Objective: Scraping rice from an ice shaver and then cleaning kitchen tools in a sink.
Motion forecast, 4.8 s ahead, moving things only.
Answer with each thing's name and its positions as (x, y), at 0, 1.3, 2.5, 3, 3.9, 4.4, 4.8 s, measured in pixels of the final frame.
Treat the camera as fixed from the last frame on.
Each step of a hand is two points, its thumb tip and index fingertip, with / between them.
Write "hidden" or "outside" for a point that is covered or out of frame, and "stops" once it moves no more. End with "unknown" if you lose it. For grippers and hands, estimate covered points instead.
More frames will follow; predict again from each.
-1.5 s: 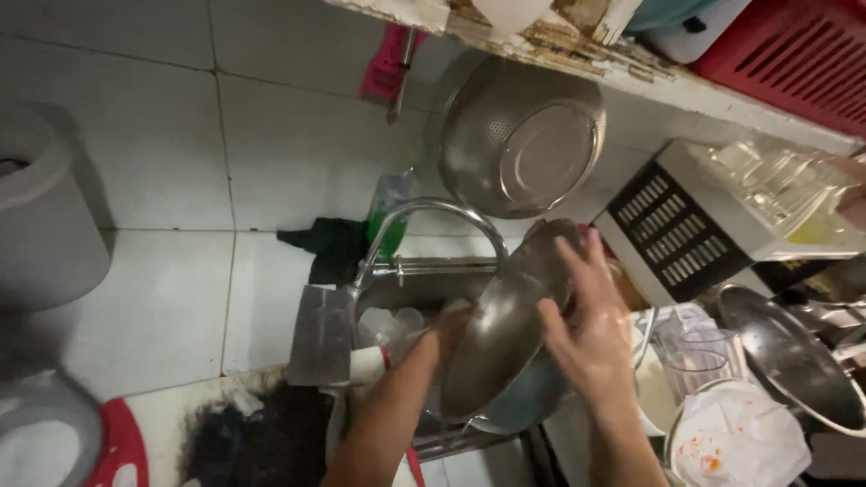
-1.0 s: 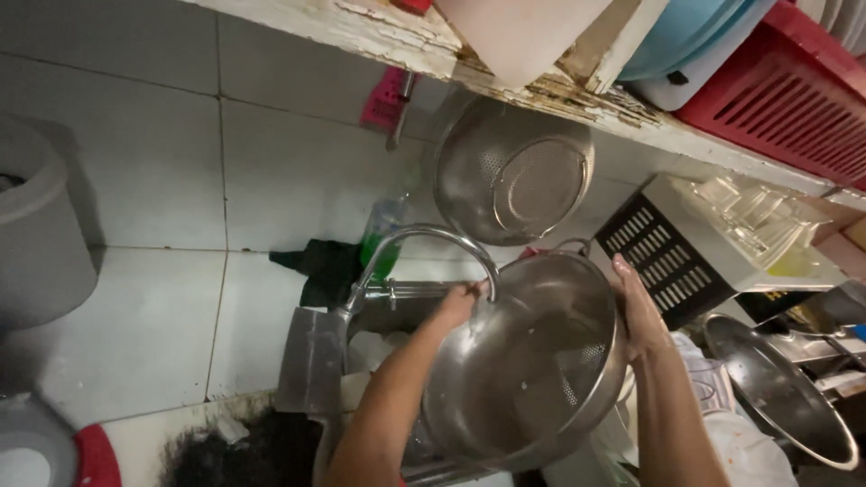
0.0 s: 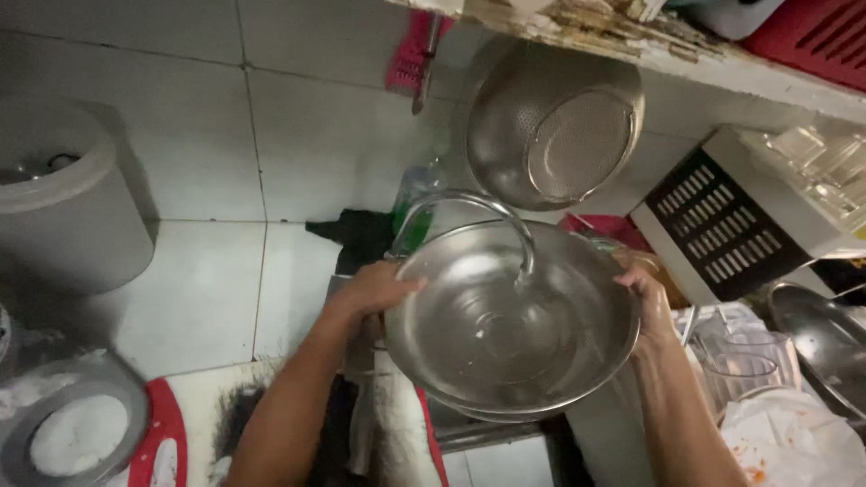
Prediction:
steel basin with handles: (511, 319) (509, 313) (497, 376) (525, 335) (762, 146) (763, 119) (778, 122)
left hand: (425, 282)/(413, 280) (414, 289)/(415, 282) (492, 312)/(493, 309) (481, 273)/(485, 292) (700, 133)/(687, 144) (694, 91)/(679, 92) (707, 96)/(698, 97)
right hand: (632, 278)/(617, 280) (606, 272)/(596, 240) (526, 360)/(564, 266) (631, 249)/(632, 243) (841, 158)/(850, 132) (786, 150)/(824, 106) (779, 143)/(819, 115)

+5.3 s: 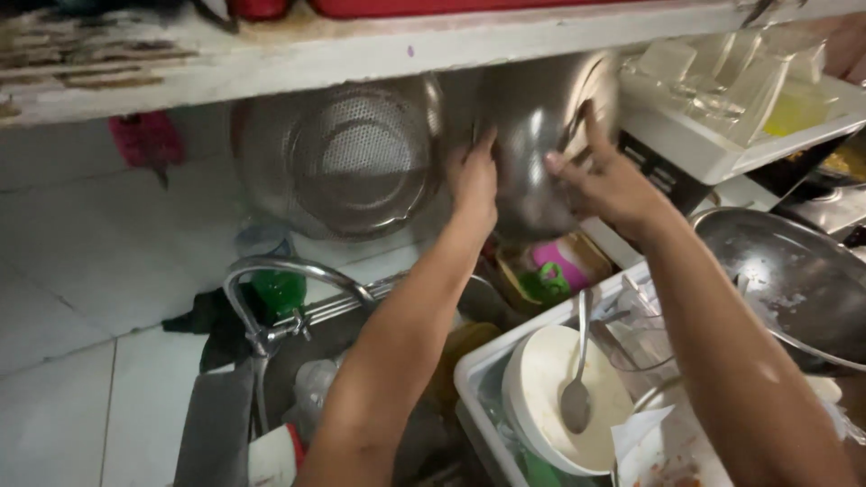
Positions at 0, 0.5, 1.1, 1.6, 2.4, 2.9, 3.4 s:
steel basin with handles: (541, 142) (543, 138) (527, 160) stops
cleaver with a broad steel blade: (216, 430) (216, 430) (216, 430) (216, 430) hidden hidden (380, 348)
left hand: (491, 129)/(489, 148) (485, 118)/(478, 116) (472, 301)/(475, 299) (403, 308)/(407, 324) outside (316, 456)/(305, 444) (344, 422)/(347, 454)
right hand: (547, 159)/(597, 102) (542, 151)/(588, 100) (514, 239)/(509, 229) (429, 360)/(426, 365) (259, 346)/(242, 359) (323, 363)/(315, 358) (383, 321)/(394, 297)

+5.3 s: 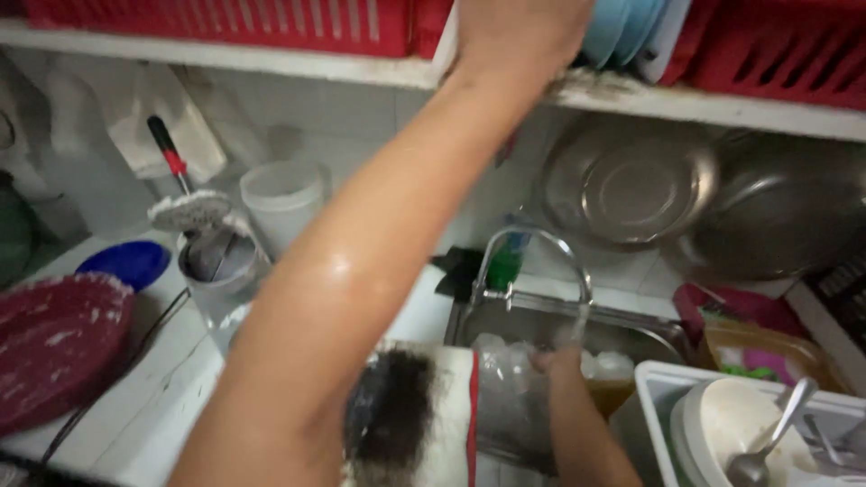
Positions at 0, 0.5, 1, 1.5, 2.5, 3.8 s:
stained white cutting board with red handle: (390, 413) (390, 413) (393, 418) (462, 414) (587, 367) (559, 343)
right hand: (572, 335)/(556, 335) (580, 375)/(569, 364) (572, 367)/(551, 370) (571, 372)/(576, 383) (575, 327)/(610, 321) (563, 387)/(574, 366)

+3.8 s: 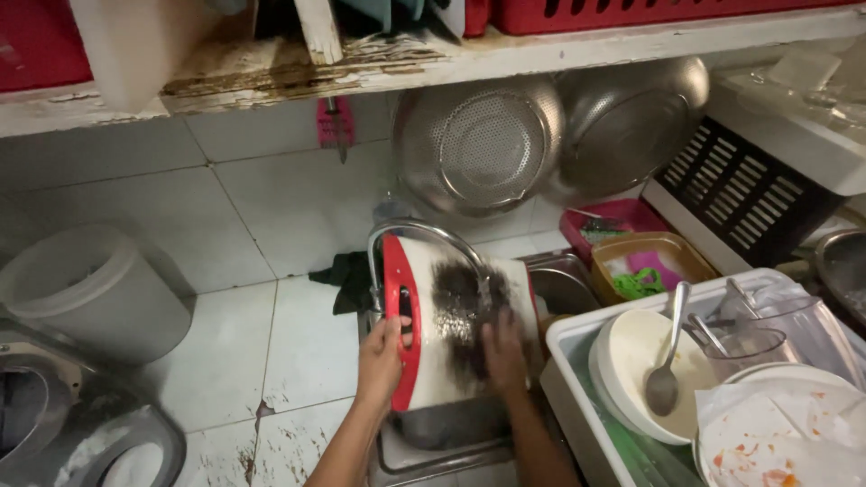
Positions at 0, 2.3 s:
stained white cutting board with red handle: (460, 325) (380, 329)
left hand: (393, 321)/(408, 322) (318, 268)/(324, 293)
right hand: (482, 341)/(487, 317) (490, 275)/(492, 267)

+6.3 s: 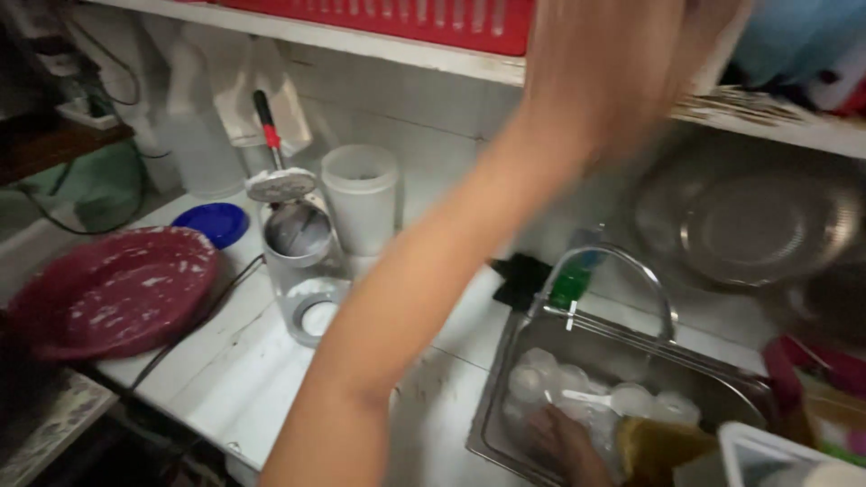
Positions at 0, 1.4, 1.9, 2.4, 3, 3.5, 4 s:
left hand: (739, 4)/outside (423, 360)/(420, 352) (572, 413)/(550, 373) (498, 434)/(501, 418) outside/(495, 474) outside/(497, 479) outside/(517, 483)
right hand: (552, 407)/(541, 410) (555, 425)/(549, 427) (592, 422)/(582, 418) (623, 444)/(618, 445) (565, 450)/(571, 449) (540, 482)/(548, 482) (561, 477)/(568, 484)

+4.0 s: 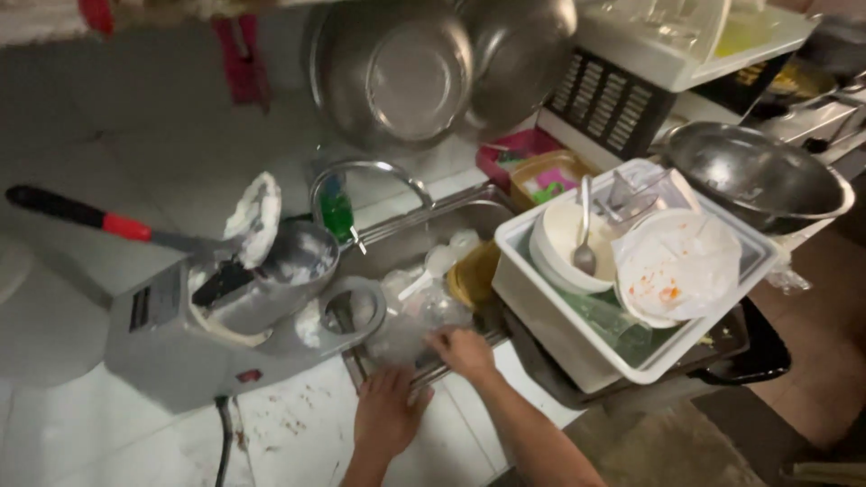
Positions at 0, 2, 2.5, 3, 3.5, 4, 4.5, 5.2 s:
gray ice shaver with black and red lever: (237, 318) (237, 318) (237, 318) (237, 318) (237, 318) (237, 318) (237, 318) (222, 302)
yellow oval plastic container: (474, 275) (474, 275) (476, 241) (479, 234) (413, 265) (431, 276) stops
right hand: (430, 340)/(436, 340) (369, 224)/(372, 217) (449, 260)/(453, 258) (443, 242)/(449, 232) (457, 251)/(443, 253) (461, 298)/(454, 283) (462, 297)/(450, 286) (464, 291)/(455, 280)

